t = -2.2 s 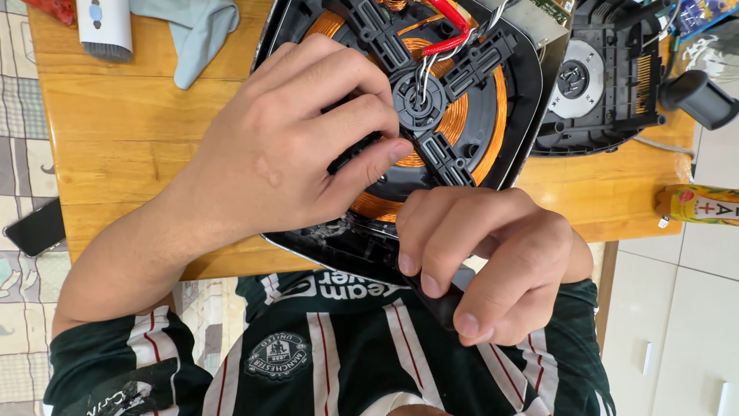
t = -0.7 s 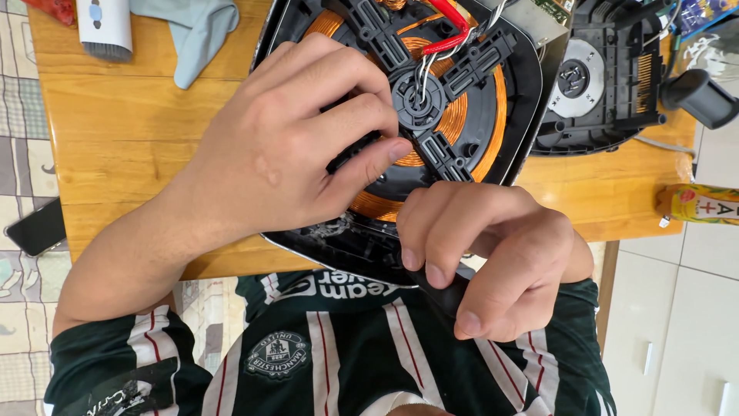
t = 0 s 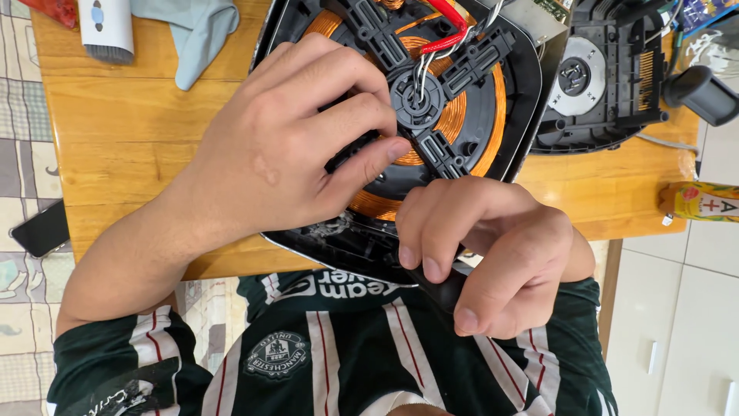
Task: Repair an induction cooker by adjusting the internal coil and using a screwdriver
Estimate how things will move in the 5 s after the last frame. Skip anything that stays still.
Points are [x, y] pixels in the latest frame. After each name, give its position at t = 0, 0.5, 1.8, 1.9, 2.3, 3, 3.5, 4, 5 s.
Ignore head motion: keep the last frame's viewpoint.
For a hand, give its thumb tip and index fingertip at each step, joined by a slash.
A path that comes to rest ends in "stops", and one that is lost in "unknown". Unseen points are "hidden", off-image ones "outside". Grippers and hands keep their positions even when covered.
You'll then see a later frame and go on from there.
black-handled screwdriver: [442, 291] [439, 294] [429, 286] [431, 284] [429, 284] [433, 277] [429, 278] stops
left hand: [411, 136]/[380, 129] [408, 137]/[378, 128] [413, 152]/[381, 133] [410, 148]/[380, 136] [410, 146]/[378, 130] [421, 157]/[388, 152] [424, 153]/[379, 152] stops
right hand: [469, 326]/[467, 324] [484, 309]/[452, 328] [467, 327]/[443, 320] [464, 317]/[447, 319] [465, 316]/[450, 312] [464, 310]/[457, 307] [472, 287]/[441, 307] [463, 304]/[448, 315] [466, 295]/[444, 313]

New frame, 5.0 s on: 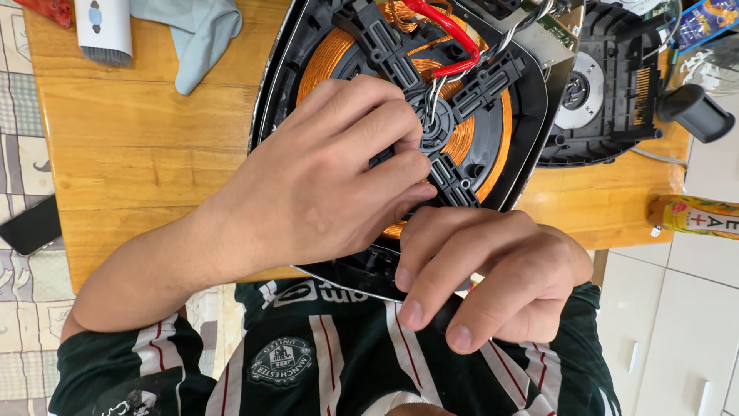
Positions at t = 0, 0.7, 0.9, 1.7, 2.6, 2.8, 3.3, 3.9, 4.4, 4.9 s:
black-handled screwdriver: [441, 312] [442, 312] [442, 309] [442, 314] [443, 316] [444, 313] [445, 322] [442, 323] [445, 321] [450, 324]
right hand: [482, 328]/[458, 342] [481, 333]/[453, 344] [467, 347]/[465, 341] [473, 340]/[458, 347] [473, 331]/[461, 345] [473, 341]/[464, 344] [494, 335]/[464, 355] [484, 341]/[467, 349] [470, 362]/[475, 343] [497, 326]/[476, 340]

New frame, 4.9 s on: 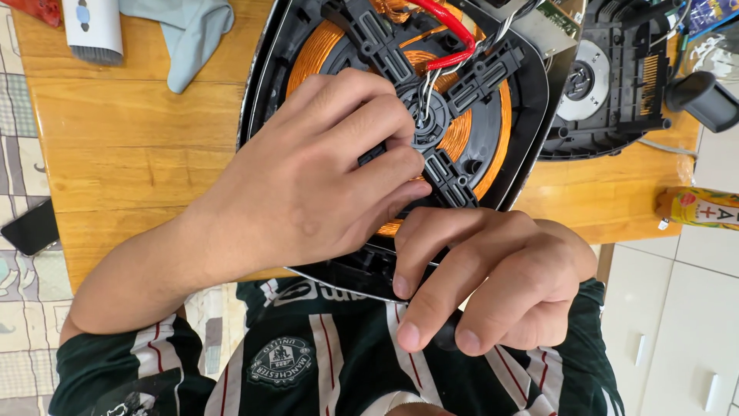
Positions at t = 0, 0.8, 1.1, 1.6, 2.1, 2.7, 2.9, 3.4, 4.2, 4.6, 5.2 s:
right hand: [493, 332]/[472, 346] [477, 347]/[466, 347] [487, 340]/[466, 344] [465, 357]/[469, 349] [478, 344]/[463, 349] [486, 350]/[464, 353] [491, 347]/[465, 354] [472, 361]/[465, 363] [475, 359]/[466, 361] [482, 347]/[462, 360] [470, 357]/[461, 359]

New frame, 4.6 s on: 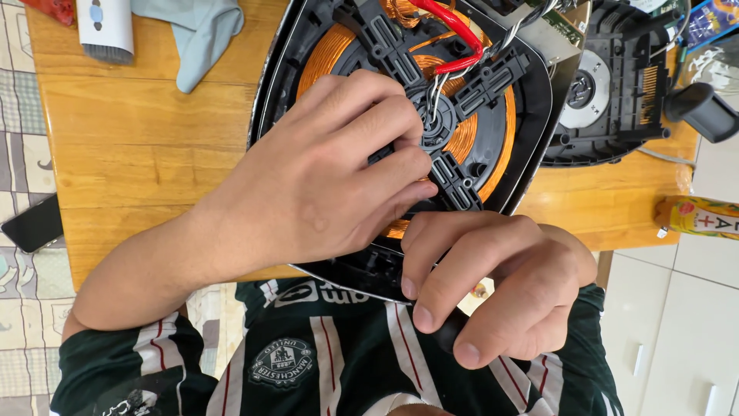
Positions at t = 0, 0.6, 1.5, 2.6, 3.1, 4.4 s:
right hand: [488, 345]/[467, 358] [475, 355]/[467, 357] [476, 353]/[467, 358] [495, 346]/[466, 357] [501, 340]/[465, 360] [509, 348]/[472, 359]

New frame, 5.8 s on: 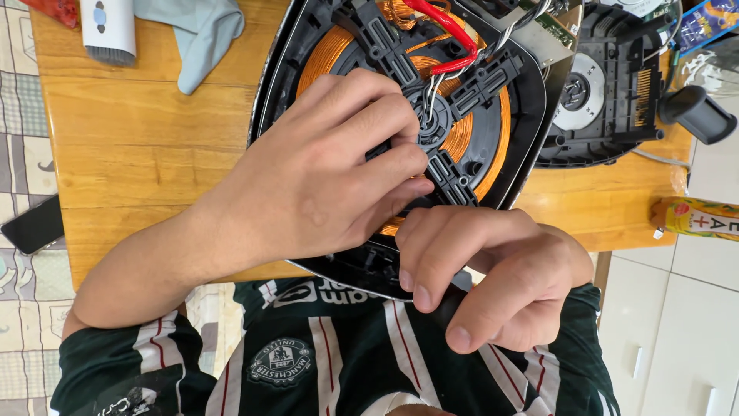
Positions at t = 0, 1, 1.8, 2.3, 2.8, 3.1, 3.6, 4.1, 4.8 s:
right hand: [489, 330]/[456, 344] [491, 336]/[454, 354] [465, 345]/[452, 350] [494, 328]/[454, 351] [485, 332]/[456, 352] [491, 342]/[456, 356] [479, 339]/[452, 354] [465, 349]/[453, 359] [462, 349]/[450, 352]

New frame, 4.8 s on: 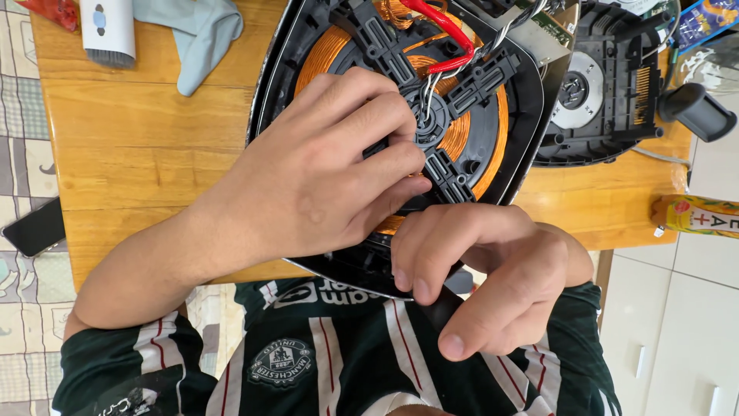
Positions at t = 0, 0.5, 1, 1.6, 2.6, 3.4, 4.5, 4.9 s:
right hand: [461, 346]/[449, 349] [487, 328]/[450, 353] [481, 326]/[450, 349] [482, 319]/[445, 345] [466, 343]/[450, 345] [475, 329]/[444, 344] [470, 340]/[447, 343] [464, 339]/[446, 348]

